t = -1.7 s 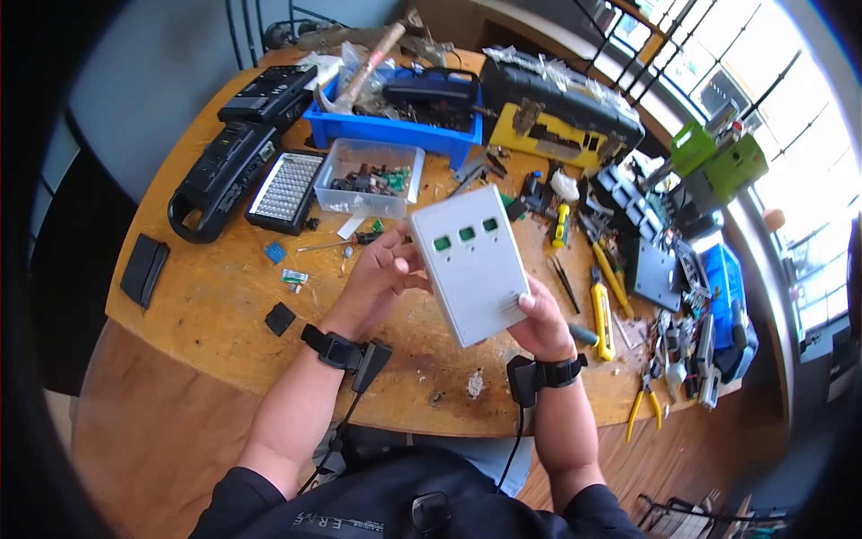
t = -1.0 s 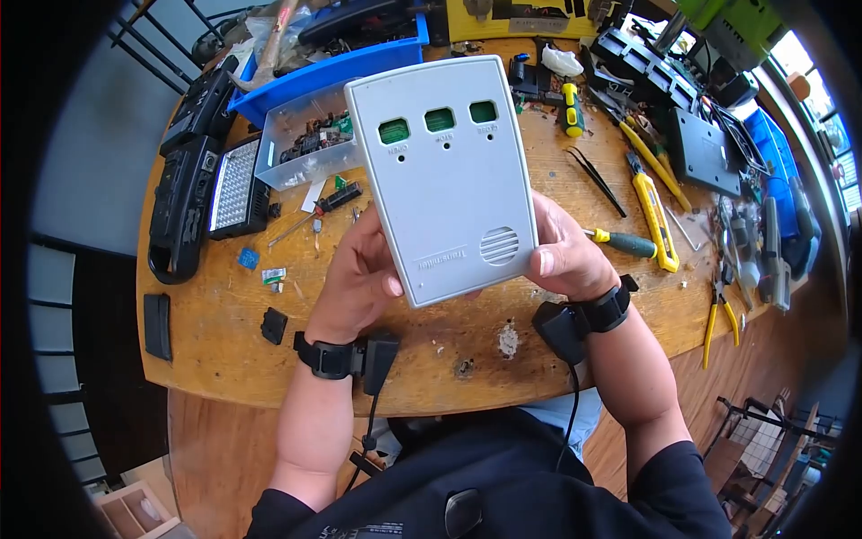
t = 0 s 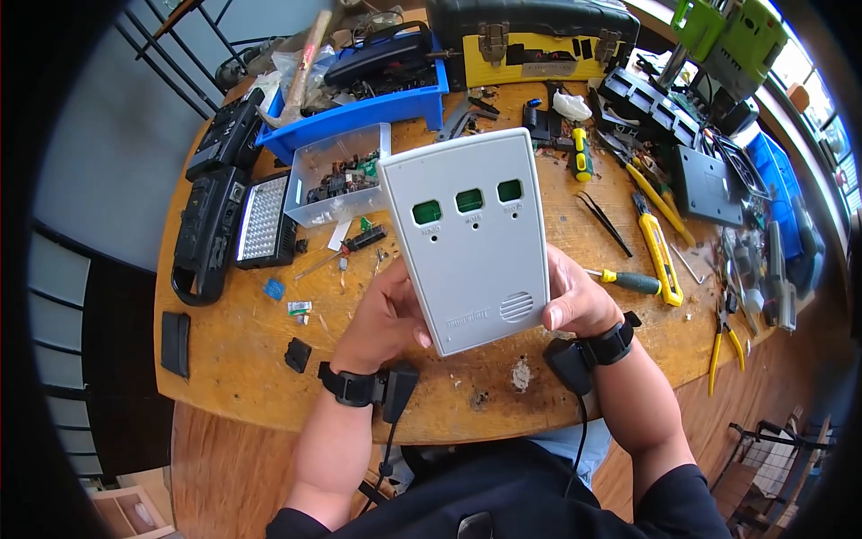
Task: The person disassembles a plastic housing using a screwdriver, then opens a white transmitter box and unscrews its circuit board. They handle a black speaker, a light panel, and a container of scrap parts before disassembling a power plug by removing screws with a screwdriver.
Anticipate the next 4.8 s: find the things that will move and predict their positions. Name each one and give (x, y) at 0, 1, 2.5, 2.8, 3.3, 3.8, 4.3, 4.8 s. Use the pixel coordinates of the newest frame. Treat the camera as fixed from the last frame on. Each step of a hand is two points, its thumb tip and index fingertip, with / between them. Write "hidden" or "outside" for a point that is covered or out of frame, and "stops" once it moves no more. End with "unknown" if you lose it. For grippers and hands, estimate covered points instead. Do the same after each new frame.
white plastic box with three windows: (467, 243) (468, 245) (465, 243) (469, 242) (480, 237) (505, 182) (490, 198) (297, 175)
left hand: (435, 343)/(435, 245) (436, 346)/(441, 253) (443, 335)/(437, 250) (442, 337)/(439, 246) (443, 335)/(442, 238) (423, 312)/(458, 224) (436, 278)/(448, 235) (262, 244)/(299, 219)
right hand: (548, 333)/(481, 226) (547, 337)/(481, 226) (554, 330)/(482, 227) (549, 325)/(482, 224) (550, 311)/(483, 232) (544, 263)/(504, 208) (514, 291)/(486, 218) (556, 241)/(497, 191)

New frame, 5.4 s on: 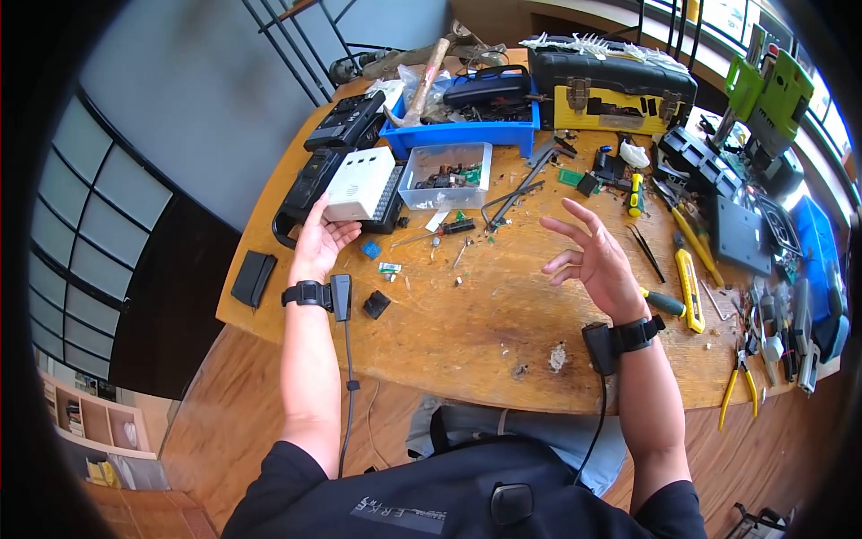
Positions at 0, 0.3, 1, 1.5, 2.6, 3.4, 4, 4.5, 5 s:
flat black rectangular case: (253, 278) (253, 278) (256, 273) (227, 266) (260, 269) stops
left hand: (322, 194)/(343, 205) (330, 197)/(342, 210) (268, 292)/(245, 274) (221, 271)/(219, 277) (275, 222)/(273, 217) (525, 184)/(521, 181) (656, 128)/(646, 116) (654, 130)/(648, 126) (521, 195)/(513, 229)

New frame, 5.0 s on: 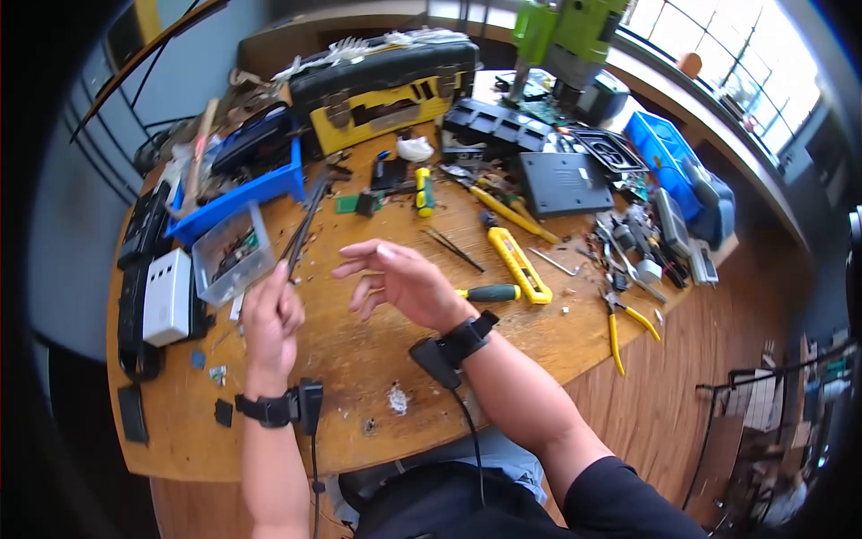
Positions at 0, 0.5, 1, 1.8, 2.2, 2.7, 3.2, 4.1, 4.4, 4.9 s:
black square plastic housing with round socket: (609, 150) (609, 150) (609, 150) (609, 150) (609, 150) (609, 150) (606, 146) (616, 123) (366, 247) (301, 269)
left hand: (275, 265)/(280, 304) (261, 283)/(268, 322) (266, 285)/(273, 321) (269, 287)/(275, 322) (269, 285)/(273, 321) (261, 285)/(267, 320) (255, 284)/(265, 320) (260, 288)/(275, 325) (255, 302)/(350, 326) (281, 316)/(294, 273)
right hand: (385, 245)/(345, 251) (380, 252)/(343, 255) (379, 254)/(343, 257) (382, 253)/(346, 259) (381, 255)/(346, 261) (632, 155)/(612, 149) (631, 145)/(621, 161) (640, 174)/(632, 187) (440, 248)/(441, 229) (363, 308)/(344, 242)

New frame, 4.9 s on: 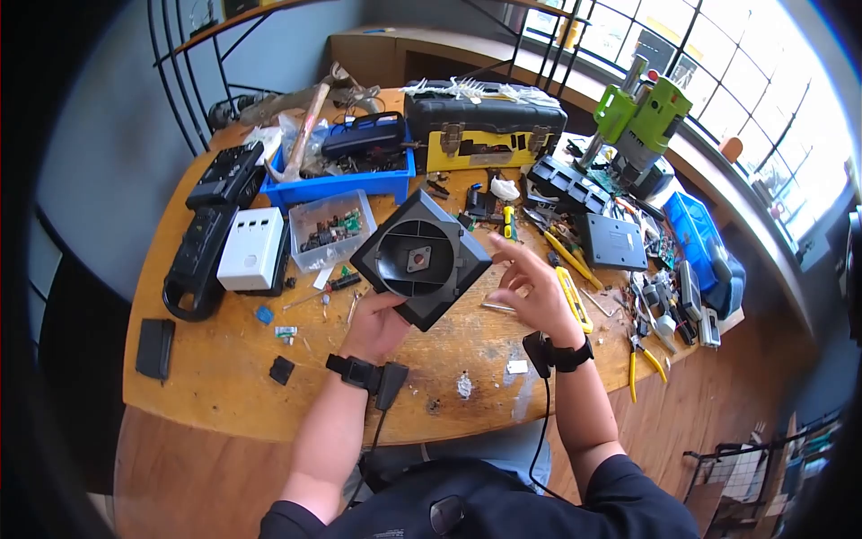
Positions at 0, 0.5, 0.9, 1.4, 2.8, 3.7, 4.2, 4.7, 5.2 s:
black square plastic housing with round socket: (420, 259) (403, 246) (401, 246) (405, 245) (395, 239) (389, 244) (389, 245) (383, 245) (379, 244)
dark green screwdriver with yellow collar: (506, 310) (534, 314) (532, 309) (530, 245) (492, 266) (481, 274) (482, 280) stops
left hand: (400, 290)/(416, 260) (391, 278)/(400, 253) (391, 274)/(397, 246) (401, 275)/(412, 245) (390, 272)/(407, 249) (371, 262)/(392, 239) (366, 266)/(387, 240) (367, 268)/(382, 238) (358, 269)/(377, 239)
right hand: (485, 297)/(486, 245) (535, 311)/(543, 296) (532, 313)/(538, 299) (533, 244)/(525, 243) (495, 274)/(500, 255) (508, 261)/(500, 252) (497, 279)/(502, 249) (496, 275)/(501, 252) (488, 286)/(500, 255)

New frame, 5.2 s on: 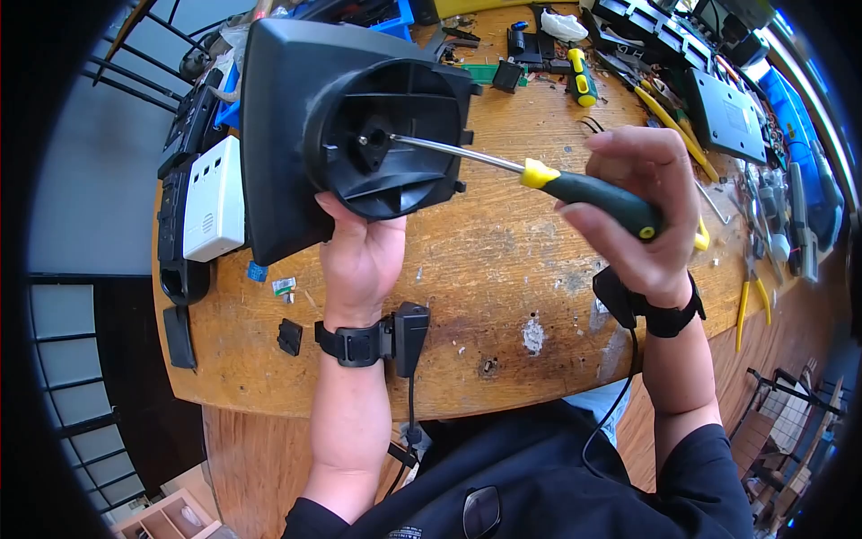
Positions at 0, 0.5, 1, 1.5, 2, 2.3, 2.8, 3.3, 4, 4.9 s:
black square plastic housing with round socket: (354, 139) (370, 133) (373, 130) (372, 129) (371, 128) (369, 127) (366, 129) (366, 128) (378, 126) (386, 126)
dark green screwdriver with yellow collar: (555, 181) (557, 167) (564, 163) (554, 158) (557, 159) (556, 165) (553, 160) (549, 157) (574, 144) (554, 171)
left hand: (313, 203)/(340, 136) (346, 193)/(352, 131) (346, 187)/(357, 133) unknown
right hand: (575, 201)/(595, 131) (587, 160)/(595, 113) (604, 159)/(614, 99) (614, 154)/(603, 103) (610, 149)/(599, 104) (590, 177)/(604, 98) (586, 167)/(597, 103) (576, 189)/(608, 108) (604, 157)/(603, 131) (587, 192)/(585, 151)

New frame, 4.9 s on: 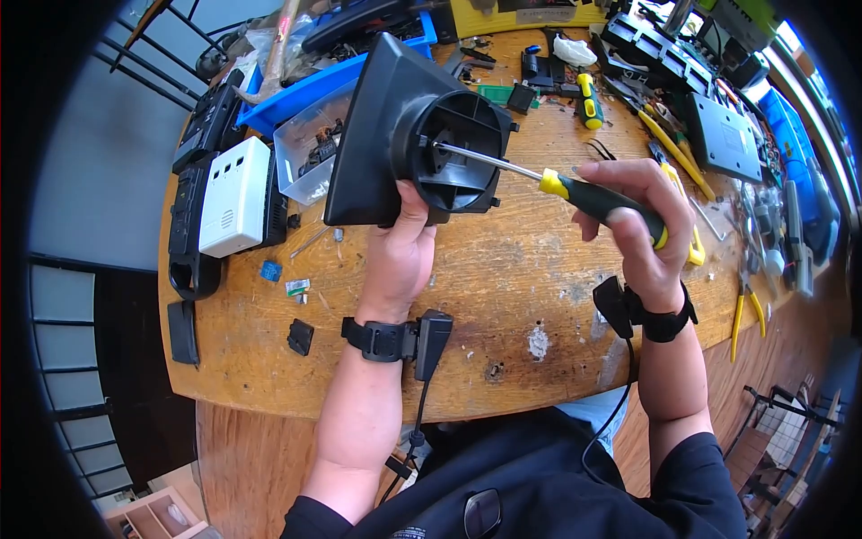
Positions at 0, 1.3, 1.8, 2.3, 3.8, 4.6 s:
right hand: (594, 206)/(593, 171) (574, 231)/(594, 201) (605, 183)/(602, 152) (572, 218)/(585, 179) (603, 209)/(624, 137) (620, 189)/(625, 137)

